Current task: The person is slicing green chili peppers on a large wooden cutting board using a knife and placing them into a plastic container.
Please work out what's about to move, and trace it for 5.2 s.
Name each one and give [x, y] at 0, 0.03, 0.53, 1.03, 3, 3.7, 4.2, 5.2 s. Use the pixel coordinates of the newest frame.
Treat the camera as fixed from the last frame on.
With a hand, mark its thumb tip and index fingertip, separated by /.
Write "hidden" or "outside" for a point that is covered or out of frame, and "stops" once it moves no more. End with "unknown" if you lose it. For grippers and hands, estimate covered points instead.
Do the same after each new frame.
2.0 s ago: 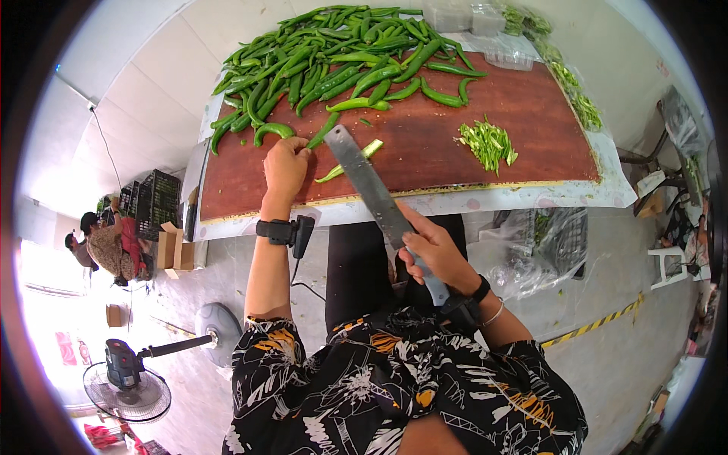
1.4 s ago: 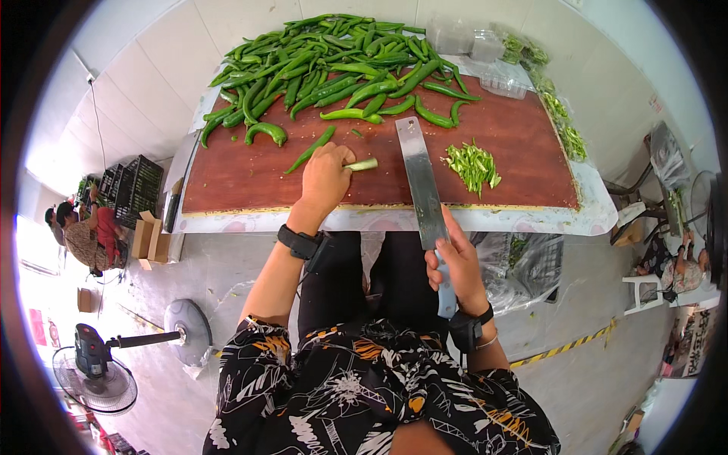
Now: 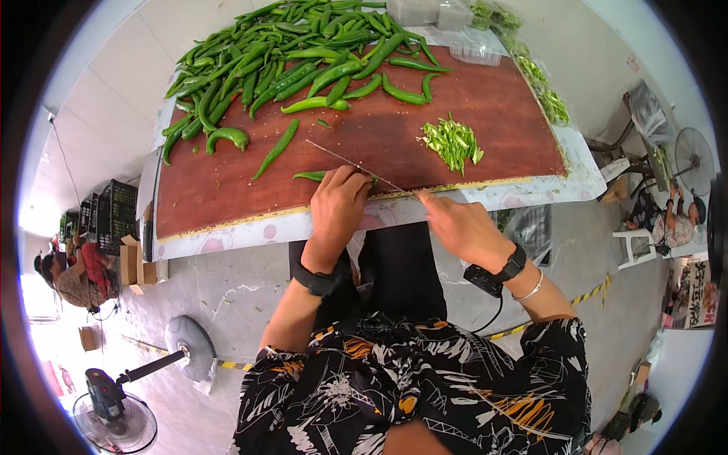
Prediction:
large kitchen knife with blue handle: [373, 175] [373, 175] [371, 177] [362, 169] [352, 165] [374, 145] [363, 163] [351, 160]
right hand: [431, 218]/[422, 194] [433, 218]/[423, 195] [435, 221]/[431, 203] [423, 213]/[422, 200] [408, 207]/[410, 198] [421, 192]/[427, 187] [421, 203]/[424, 194] [409, 198]/[414, 189]

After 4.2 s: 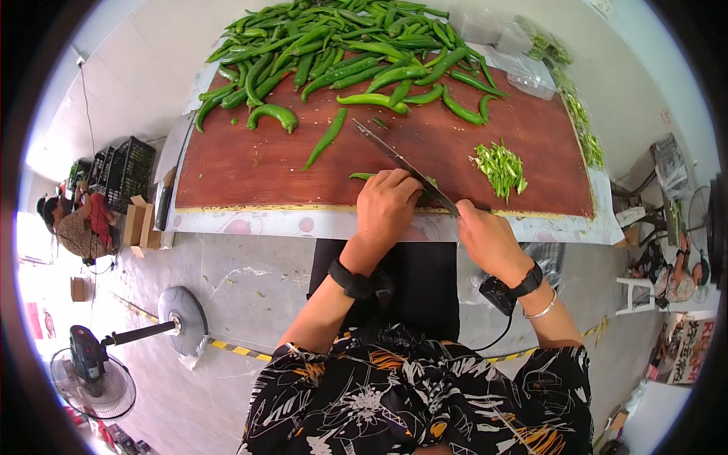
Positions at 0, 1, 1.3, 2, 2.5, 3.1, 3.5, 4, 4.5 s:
large kitchen knife with blue handle: [412, 172] [401, 166] [400, 167] [401, 168] [399, 162] [389, 160] [407, 154] [402, 166] [395, 165]
left hand: [417, 194]/[419, 187] [412, 193]/[413, 188] [413, 191]/[413, 187] [410, 192]/[410, 188] [410, 193]/[410, 188] [407, 192]/[409, 188] [410, 191]/[413, 185] [404, 187]/[406, 180] [402, 189]/[404, 184]
right hand: [462, 223]/[466, 214] [450, 215]/[458, 208] [451, 218]/[455, 209] [451, 220]/[455, 210] [447, 214]/[454, 205] [436, 205]/[439, 196] [450, 203]/[456, 195] [446, 213]/[452, 207] [445, 215]/[448, 209]

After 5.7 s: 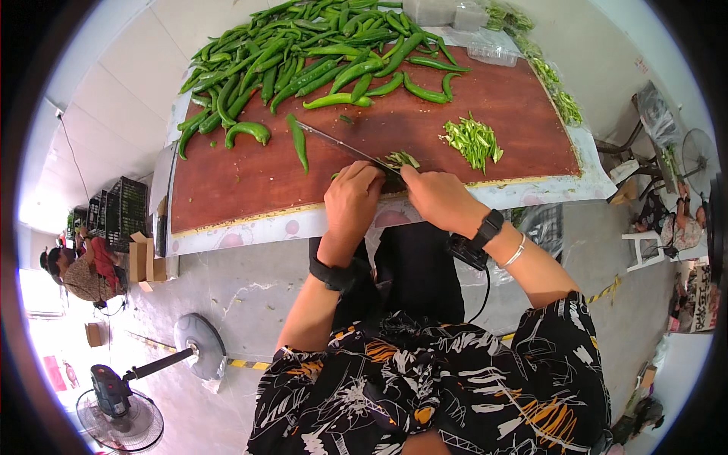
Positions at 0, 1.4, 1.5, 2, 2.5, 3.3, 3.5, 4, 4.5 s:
large kitchen knife with blue handle: [356, 151] [353, 151] [360, 148] [417, 148] [438, 170] [404, 165] [398, 167] [387, 170] [374, 150]
green chili pepper half: [357, 174] [358, 174] [357, 172] [355, 176] [359, 179] [377, 175] [377, 176] [370, 179] [369, 180]
right hand: [412, 190]/[416, 184] [404, 188]/[406, 179] [410, 184]/[413, 175] [453, 194]/[462, 194] [475, 215]/[482, 211] [452, 212]/[458, 203] [450, 211]/[455, 203] [441, 211]/[445, 206] [424, 189]/[429, 183]

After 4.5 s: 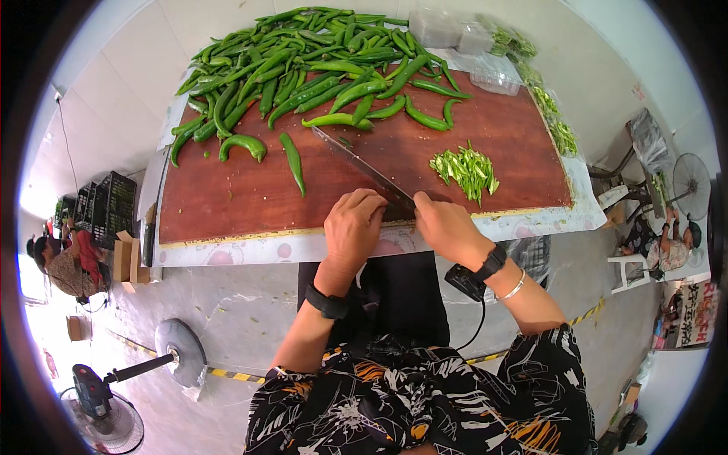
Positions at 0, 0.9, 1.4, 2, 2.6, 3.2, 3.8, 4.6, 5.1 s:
large kitchen knife with blue handle: [371, 173] [363, 184] [350, 178] [362, 187] [357, 180] [352, 167] [357, 180] [364, 178] [350, 168]
green chili pepper half: [364, 204] [358, 203] [357, 204] [356, 203] [357, 204] [359, 203] [347, 197] [358, 196] [357, 197]
left hand: [381, 207]/[382, 203] [376, 207]/[376, 202] [374, 207]/[374, 204] [374, 206]/[374, 205] [374, 208]/[374, 204] [374, 207]/[375, 203] [362, 202]/[362, 199] [373, 200]/[373, 195] [372, 202]/[373, 198]
right hand: [418, 216]/[424, 210] [417, 226]/[422, 218] [406, 219]/[409, 214] [416, 228]/[421, 221] [413, 220]/[419, 212] [399, 208]/[404, 201] [411, 225]/[416, 216] [417, 220]/[423, 213] [401, 205]/[407, 197]

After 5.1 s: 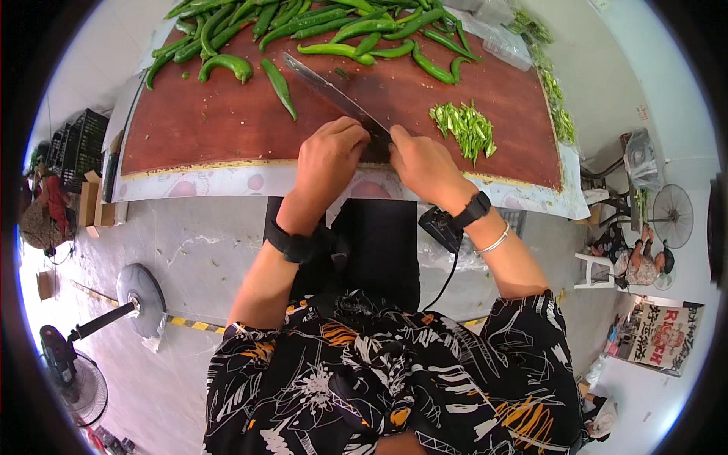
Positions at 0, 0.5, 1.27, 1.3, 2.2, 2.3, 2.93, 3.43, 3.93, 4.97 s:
large kitchen knife with blue handle: [345, 104] [345, 108] [336, 106] [338, 105] [354, 92] [369, 84] [384, 128] [370, 136] [371, 139] [397, 131]
left hand: [362, 143]/[364, 139] [363, 145]/[364, 140] [360, 148]/[362, 143] [360, 148]/[362, 143] [359, 148]/[365, 140] [358, 144]/[365, 135] [344, 138]/[347, 128] [349, 134]/[350, 131] [348, 137]/[350, 132] [336, 131]/[344, 123]
right hand: [393, 152]/[400, 144] [392, 160]/[399, 153] [386, 154]/[392, 146] [387, 154]/[393, 146] [393, 148]/[400, 143] [403, 144]/[412, 141] [424, 184]/[433, 183] [421, 188]/[432, 185] [426, 190]/[436, 186] [436, 186]/[447, 186]

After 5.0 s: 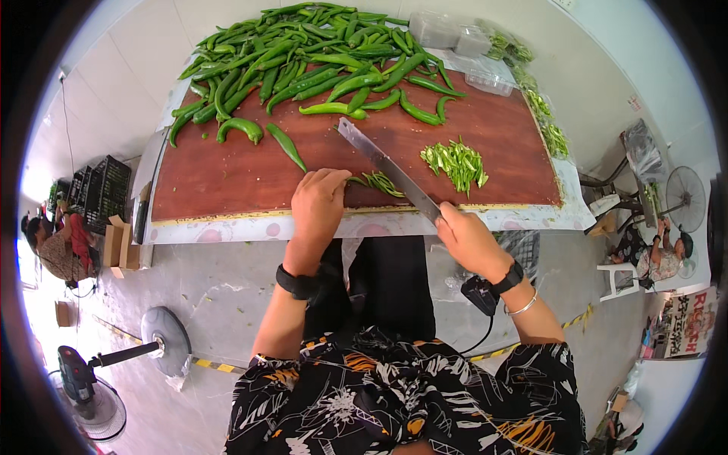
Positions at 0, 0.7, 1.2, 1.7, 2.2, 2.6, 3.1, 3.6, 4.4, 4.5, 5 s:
large kitchen knife with blue handle: [395, 175] [425, 183] [428, 180] [423, 178] [416, 177] [415, 177] [395, 169] [371, 169] [356, 165] [353, 163] [366, 173]
green chili pepper half: [288, 147] [288, 147] [289, 144] [311, 164] [315, 165] [329, 169] [346, 174] stops
left hand: [341, 181]/[347, 173] [319, 183]/[324, 171] [291, 167]/[301, 151] [330, 170]/[334, 159] [305, 173]/[304, 158] [322, 179]/[330, 160] [368, 185]/[373, 175] [373, 190]/[375, 184] stops
right hand: [436, 221]/[446, 219] [459, 231]/[466, 229] [464, 228]/[471, 228] [459, 229]/[465, 229] [452, 229]/[461, 230] [449, 230]/[459, 230] [434, 217]/[445, 217] [421, 211]/[429, 209] [410, 206]/[414, 201] [406, 202]/[411, 197] [417, 214]/[423, 208]

